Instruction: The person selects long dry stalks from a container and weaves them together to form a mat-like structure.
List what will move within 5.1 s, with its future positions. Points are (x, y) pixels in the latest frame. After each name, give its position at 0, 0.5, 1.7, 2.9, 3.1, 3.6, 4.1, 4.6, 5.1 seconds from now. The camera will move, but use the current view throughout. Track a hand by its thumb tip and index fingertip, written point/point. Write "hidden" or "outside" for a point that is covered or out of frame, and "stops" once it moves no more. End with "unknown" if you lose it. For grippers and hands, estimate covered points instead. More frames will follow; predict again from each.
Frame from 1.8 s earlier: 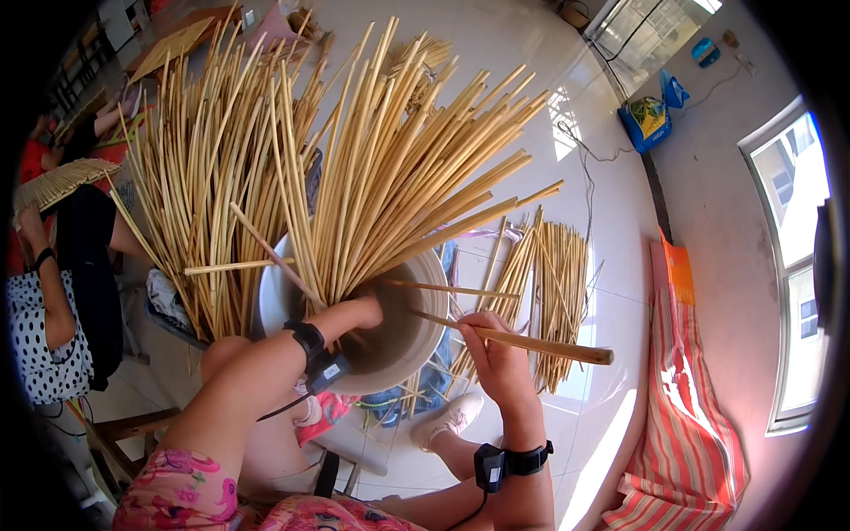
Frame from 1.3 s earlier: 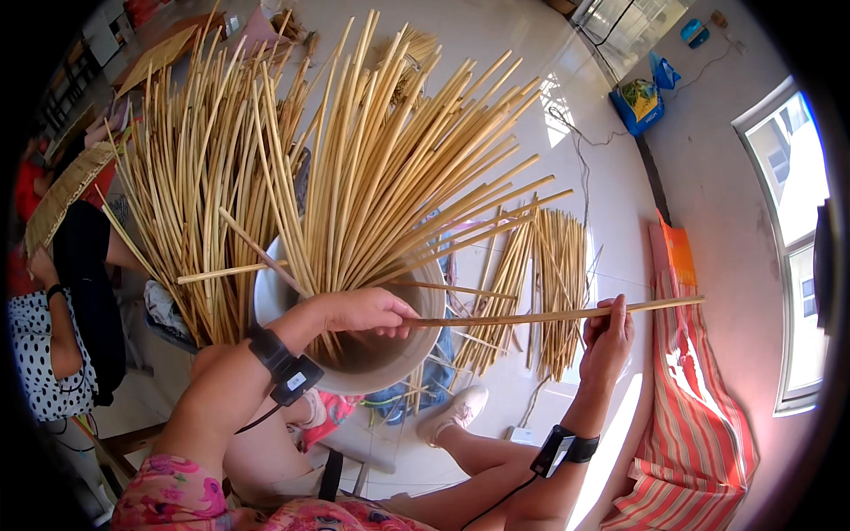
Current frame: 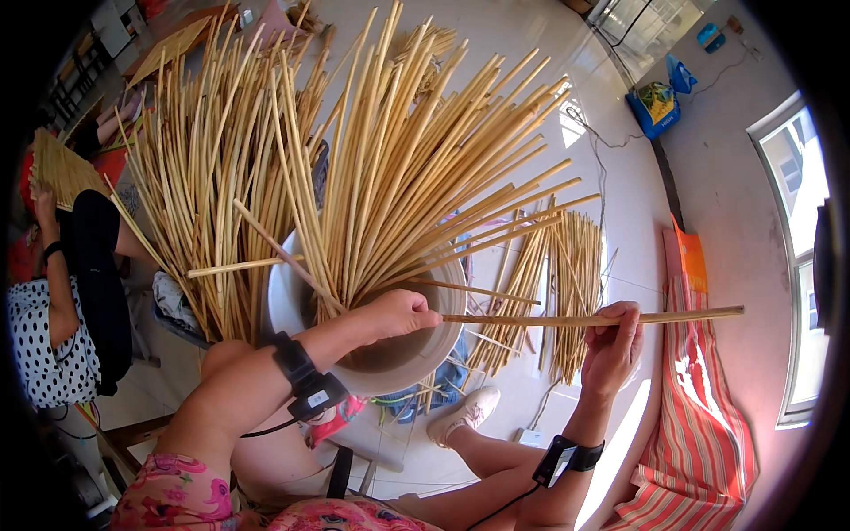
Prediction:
long dry stalk: (591, 320) (582, 320) (589, 320) (589, 309) (594, 309) (590, 313) (570, 314) (513, 321) (513, 307)
left hand: (435, 322)/(427, 326) (434, 319)/(439, 322) (442, 326)/(450, 335) (450, 335)/(460, 341) (452, 327)/(453, 334) (447, 327)/(461, 331) (405, 311)/(414, 301) (408, 306)/(412, 295) (438, 325)/(434, 317)
right hand: (640, 308)/(614, 317) (641, 305)/(618, 320) (613, 302)/(590, 319) (596, 295)/(586, 307) (573, 297)/(567, 313) (581, 294)/(577, 315) (562, 297)/(561, 317) (469, 320)/(476, 322) (534, 293)/(530, 299)

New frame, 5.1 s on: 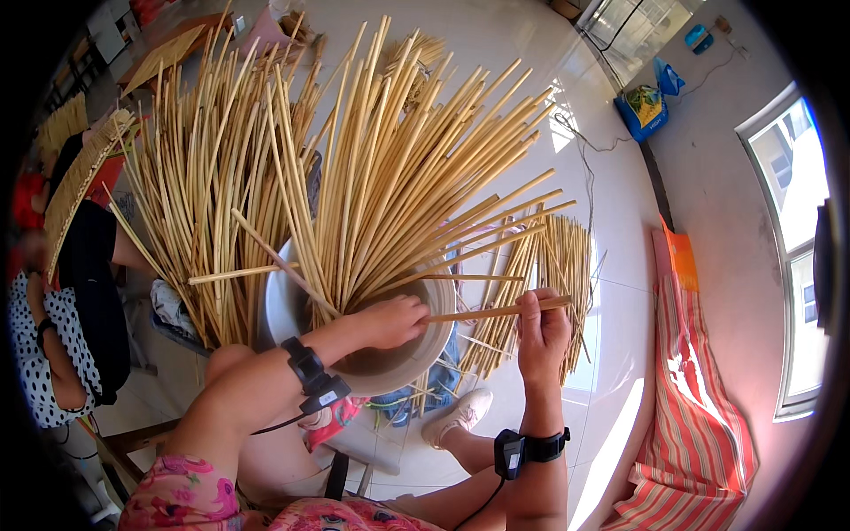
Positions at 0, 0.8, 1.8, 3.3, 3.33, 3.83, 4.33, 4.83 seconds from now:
long dry stalk: (502, 311) (484, 321) (473, 318) (479, 338) (478, 341) (490, 315) (535, 317) (496, 312)
left hand: (430, 329)/(426, 321) (378, 325)/(384, 314) (432, 327)/(426, 322) (370, 328)/(378, 314) (371, 330)/(379, 316) (458, 328)/(455, 322) (417, 323)/(408, 316) (468, 327)/(464, 321)
right hand: (521, 296)/(517, 302) (515, 309)/(511, 318) (477, 307)/(477, 318) (467, 333)/(471, 333) (463, 337)/(467, 335) (470, 311)/(464, 316) (578, 302)/(572, 310) (486, 309)/(482, 317)

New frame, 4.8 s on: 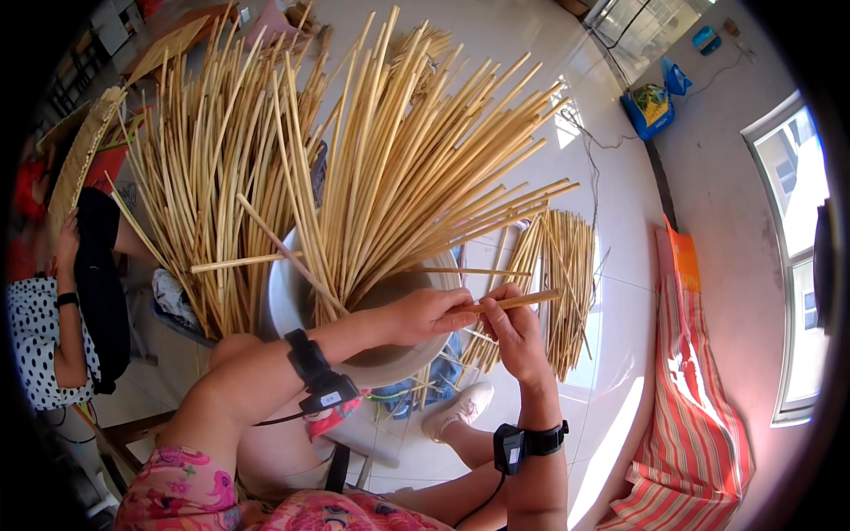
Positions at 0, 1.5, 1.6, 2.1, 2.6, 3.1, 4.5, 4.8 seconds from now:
long dry stalk: (499, 304) (580, 294) (576, 297) (586, 299) (578, 301) (578, 304) (586, 313) (589, 314)
left hand: (472, 319)/(467, 312) (438, 323)/(446, 324) (436, 322)/(454, 322) (436, 310)/(433, 320) (420, 319)/(450, 317) (427, 304)/(434, 313) (427, 298)/(442, 296) (430, 295)/(438, 295)
right hand: (490, 301)/(486, 308) (565, 281)/(551, 298) (577, 282)/(562, 299) (565, 284)/(549, 300) (584, 285)/(567, 301) (596, 292)/(585, 299) (583, 305)/(571, 305) (572, 302)/(560, 305)

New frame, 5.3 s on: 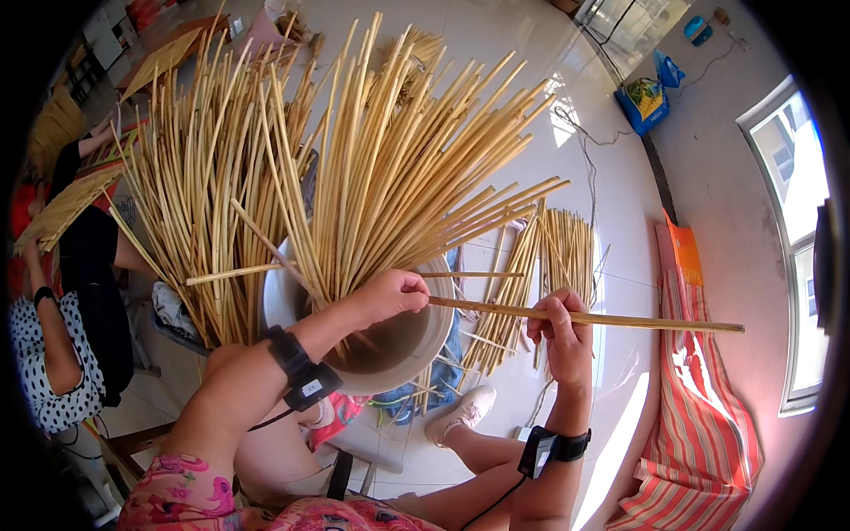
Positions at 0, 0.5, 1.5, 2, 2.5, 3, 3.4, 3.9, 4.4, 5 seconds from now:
long dry stalk: (584, 317) (590, 326) (547, 327) (576, 310) (573, 304) (578, 296) (569, 306) (584, 303) stops
left hand: (424, 302)/(430, 302) (426, 311)/(429, 312) (390, 330)/(391, 329) (439, 318)/(434, 321) (443, 324)/(446, 324) (443, 324)/(439, 332) (425, 322)/(431, 337) (435, 313)/(433, 325) (431, 311)/(432, 315) (416, 313)/(440, 307)
right hand: (554, 299)/(544, 313) (541, 303)/(533, 317) (454, 331)/(460, 332) (514, 302)/(507, 308) (528, 298)/(518, 307) (510, 293)/(504, 309) (562, 292)/(553, 303) (547, 290)/(539, 303) (543, 293)/(535, 310) (550, 292)/(540, 307)

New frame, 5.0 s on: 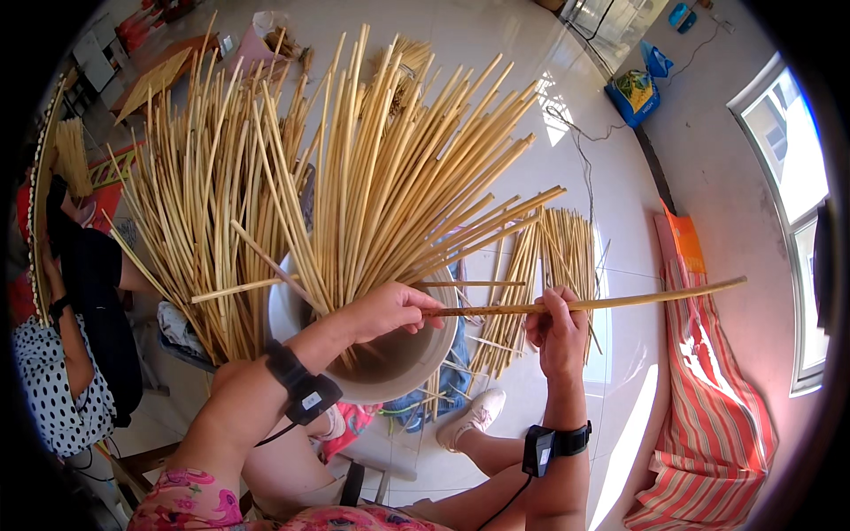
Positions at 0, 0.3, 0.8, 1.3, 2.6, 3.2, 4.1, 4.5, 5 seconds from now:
long dry stalk: (587, 305) (601, 311) (591, 308) (590, 309) (585, 314) (591, 297) (501, 306) (468, 272) (619, 170)
left hand: (421, 320)/(444, 312) (432, 319)/(431, 324) (428, 319)/(440, 320) (426, 314)/(440, 315) (415, 314)/(412, 318) (439, 326)/(425, 330) (431, 290)/(448, 288) (398, 250)/(412, 262) (427, 329)/(431, 317)
right hand: (552, 290)/(543, 306) (519, 298)/(514, 316) (540, 294)/(534, 311) (536, 296)/(533, 314) (474, 320)/(477, 325) (564, 286)/(559, 300) (483, 290)/(466, 298) (484, 307)/(498, 293) (610, 283)/(615, 284)

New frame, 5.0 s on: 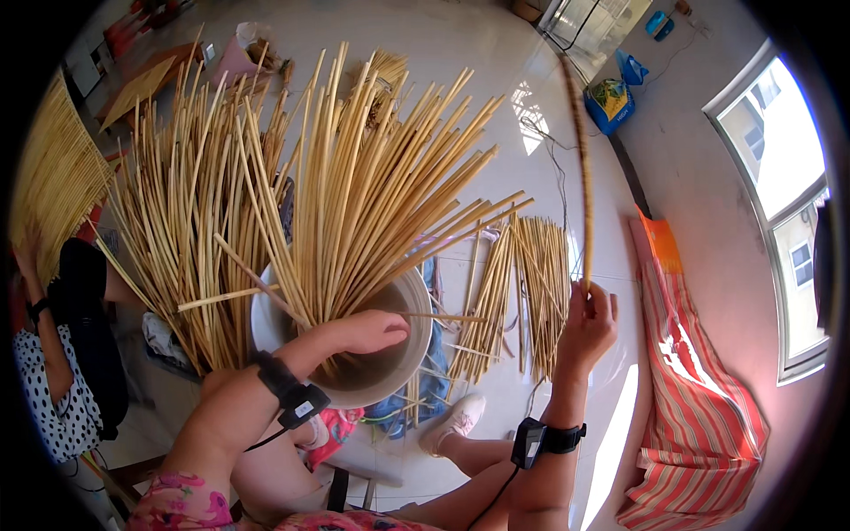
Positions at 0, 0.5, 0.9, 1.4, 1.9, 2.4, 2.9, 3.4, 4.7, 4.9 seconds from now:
long dry stalk: (586, 179) (586, 311) (564, 285) (529, 267) (525, 294) (538, 285) (540, 287) (536, 288) (541, 288) (552, 293)
left hand: (405, 337)/(408, 325) (398, 301)/(400, 289) (369, 336)/(360, 332) (413, 329)/(411, 336) (399, 340)/(419, 338) (415, 329)/(389, 350) (414, 333)/(421, 341) (415, 343)/(430, 347) (386, 310)/(385, 304) (368, 325)/(362, 307)
right hand: (580, 287)/(584, 288) (621, 300)/(606, 305) (511, 295)/(507, 292) (470, 294)/(463, 297) (543, 278)/(530, 290) (510, 284)/(500, 297) (518, 283)/(509, 296) (536, 281)/(523, 289) (509, 285)/(504, 294) (475, 300)/(474, 303)

